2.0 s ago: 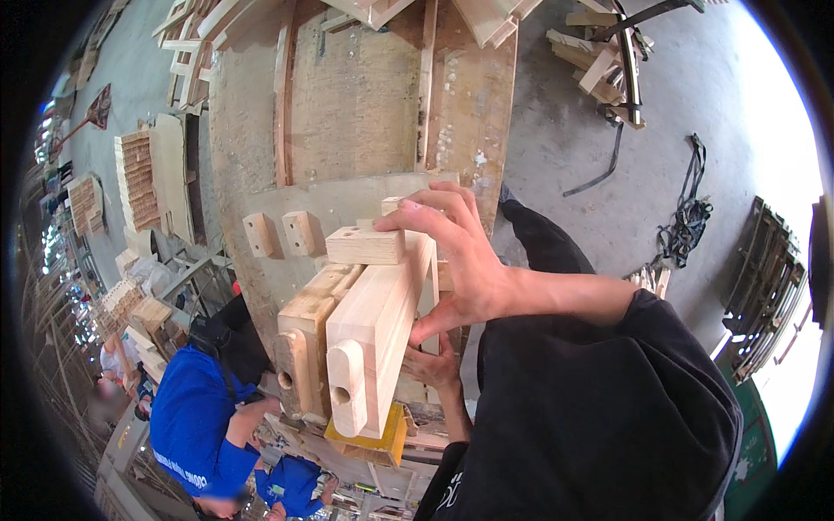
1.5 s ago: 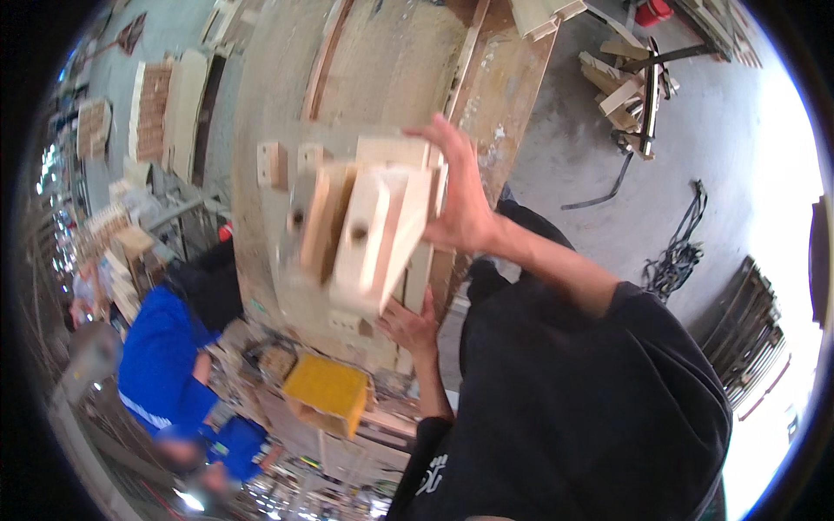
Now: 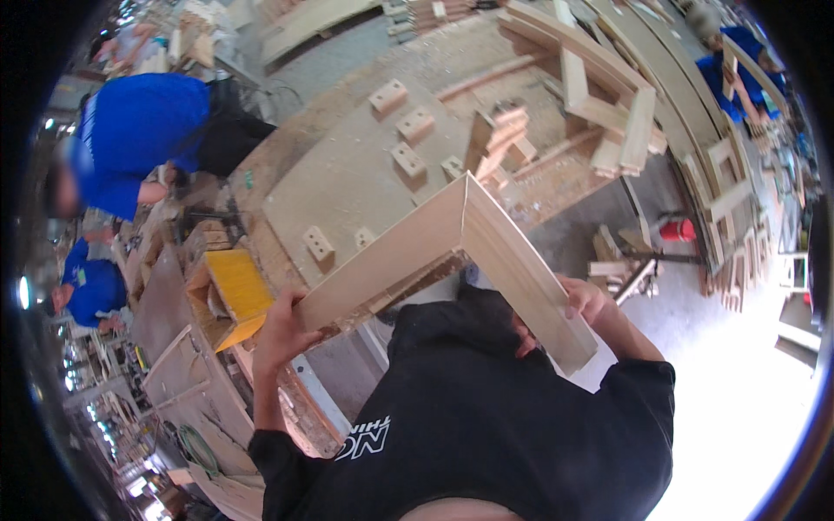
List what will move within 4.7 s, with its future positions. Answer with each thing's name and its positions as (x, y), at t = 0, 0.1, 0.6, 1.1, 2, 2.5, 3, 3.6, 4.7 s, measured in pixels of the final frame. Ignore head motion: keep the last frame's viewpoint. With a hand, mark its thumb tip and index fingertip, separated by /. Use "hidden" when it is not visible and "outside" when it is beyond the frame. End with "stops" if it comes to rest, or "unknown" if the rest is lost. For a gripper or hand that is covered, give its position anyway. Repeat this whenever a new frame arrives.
L-shaped wooden frame piece: (469, 221) (455, 223) (407, 300) (447, 268) (597, 142) (584, 94) (583, 82) (575, 92) hidden
left hand: (326, 332)/(308, 297) (318, 333)/(304, 295) (280, 183)/(281, 162) outside (381, 0)/outside (369, 251)/(358, 236) (369, 280)/(358, 253) (370, 277)/(353, 249) (371, 286)/(365, 279)
right hand: (569, 316)/(507, 294) (566, 307)/(503, 284) (557, 342)/(515, 218) (583, 302)/(608, 221) (625, 253)/(655, 174) (628, 155)/(644, 122) (626, 106)/(632, 87) (612, 129)/(618, 96) (262, 331)/(257, 330)

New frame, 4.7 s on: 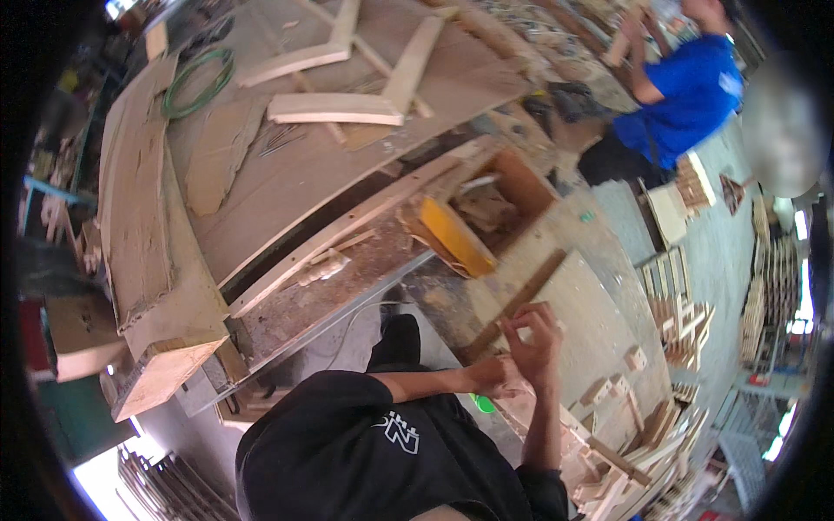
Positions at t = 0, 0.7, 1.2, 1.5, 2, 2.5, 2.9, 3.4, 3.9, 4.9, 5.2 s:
L-shaped wooden frame piece: (384, 107) (362, 110) (432, 62) (621, 193) (733, 446) (669, 435) (597, 425) (605, 424) (601, 425) (591, 453) (584, 451)
left hand: (518, 389)/(522, 382) (404, 282)/(400, 272) (438, 281)/(432, 265) (501, 271)/(464, 223) (603, 391)/(639, 352) (558, 437)/(577, 420) (525, 410)/(538, 396) (535, 405)/(570, 386) (536, 407)/(564, 385) (528, 410)/(554, 384) (485, 373)/(493, 338)
right hand: (506, 323)/(516, 325) (345, 120)/(353, 92) outside (750, 101)/(664, 72) unknown

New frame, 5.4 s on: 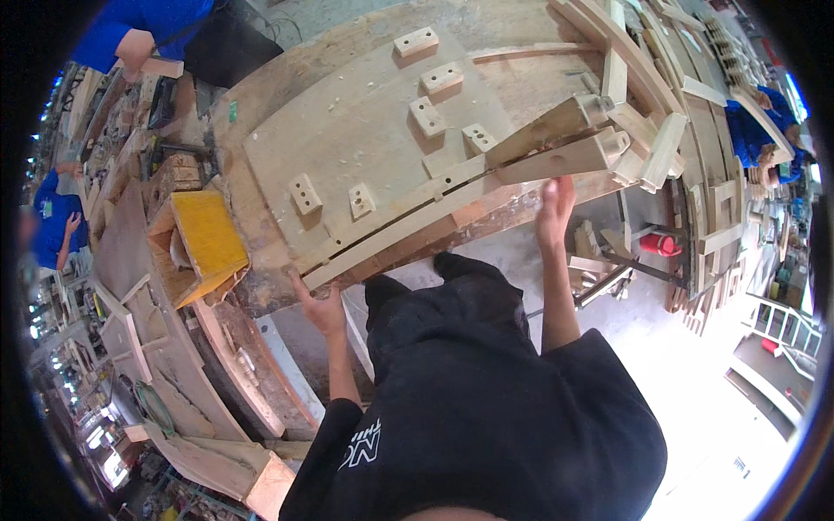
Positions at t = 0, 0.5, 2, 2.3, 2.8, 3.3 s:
L-shaped wooden frame piece: (515, 173) (509, 196) (394, 278) (418, 195) (619, 121) (584, 116)
left hand: (337, 276)/(291, 268) (401, 265)/(393, 230) (264, 148)/(281, 114) (271, 60)/(246, 5) (248, 209)/(233, 196) (252, 229)/(241, 218)
right hand: (541, 178)/(547, 156) (613, 225)/(548, 233) (527, 355)/(519, 310) (567, 300)/(576, 275) (641, 227)/(662, 198) (628, 192)/(641, 161)

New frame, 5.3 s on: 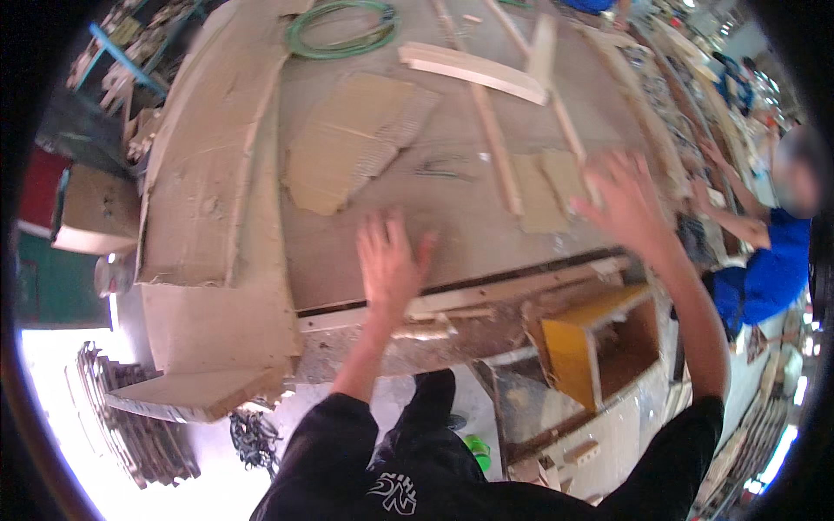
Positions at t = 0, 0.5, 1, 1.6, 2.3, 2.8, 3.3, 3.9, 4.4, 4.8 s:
L-shaped wooden frame piece: (528, 86) (528, 77) hidden outside outside outside outside outside outside outside
left hand: (439, 233)/(406, 206) (446, 241)/(412, 211) (678, 463)/(724, 430) outside (523, 498)/(557, 491) (522, 498)/(557, 500) (523, 501)/(556, 507) (523, 505)/(556, 500) (518, 471)/(550, 445) (503, 497)/(533, 494)
right hand: (589, 196)/(598, 158) (511, 70)/(536, 61) unknown

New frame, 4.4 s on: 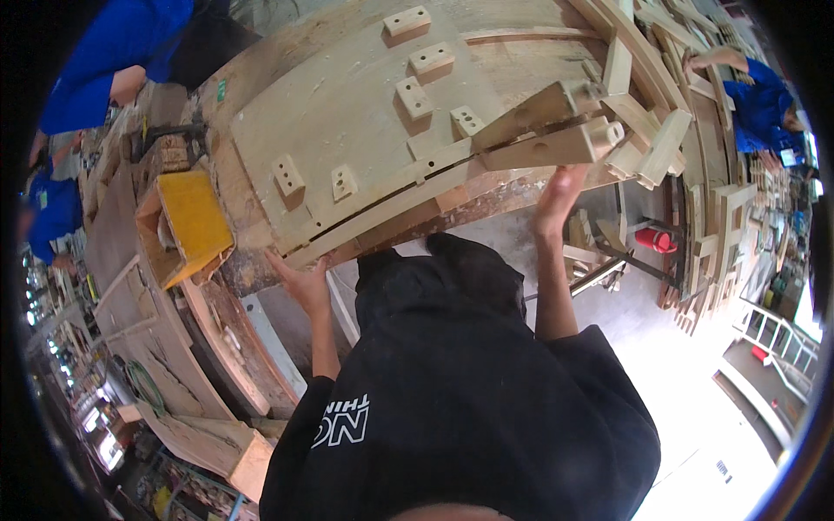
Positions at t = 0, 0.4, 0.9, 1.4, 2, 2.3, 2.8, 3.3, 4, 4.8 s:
L-shaped wooden frame piece: (508, 156) (501, 181) (490, 189) (406, 272) (681, 190) (802, 253) (690, 150) (674, 134) stops
left hand: (328, 253)/(268, 246) (382, 252)/(367, 218) (339, 293)/(311, 252) (281, 193)/(273, 162) (338, 167)/(319, 139) (362, 213)/(345, 191) (362, 206)/(345, 187) (372, 205)/(341, 183) (376, 202)/(344, 178) (372, 182)/(352, 172)
right hand: (561, 173)/(591, 138) (595, 203)/(534, 197) (601, 269)/(526, 265) (534, 351)/(490, 283) (631, 252)/(660, 222) (690, 239)/(714, 209) (672, 160)/(658, 136) (690, 156)/(698, 149) (462, 67)/(486, 43) (481, 48)/(497, 49)

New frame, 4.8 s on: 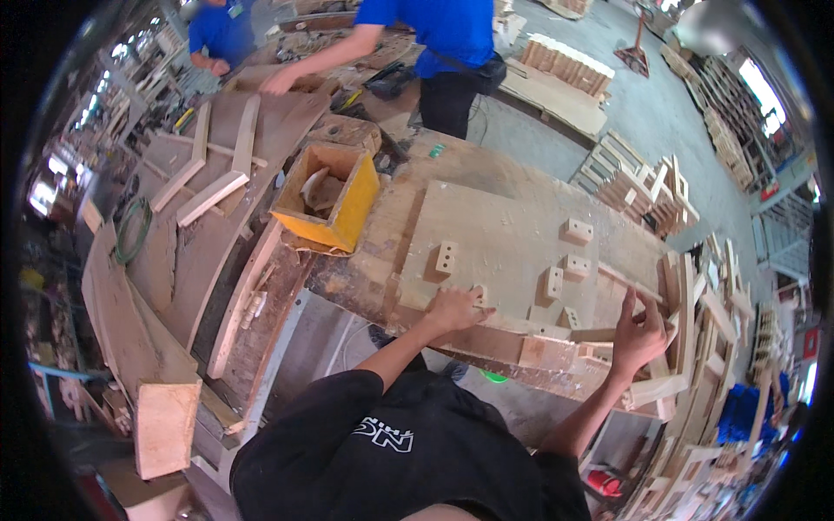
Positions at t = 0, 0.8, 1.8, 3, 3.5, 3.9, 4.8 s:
L-shaped wooden frame piece: (237, 176) (237, 176) (269, 131) (557, 338) (531, 301) (520, 296) (508, 310)
left hand: (496, 313)/(480, 295) (200, 283)/(185, 288) (267, 241)/(248, 191) (479, 342)/(486, 303) (482, 341)/(490, 300) (477, 341)/(485, 299) (473, 339)/(484, 300)
right hand: (636, 291)/(640, 295) (234, 205)/(230, 180) (222, 27)/(218, 61) (595, 353)/(656, 380) (580, 351)/(637, 370) (580, 351)/(627, 361) (612, 352)/(645, 344)

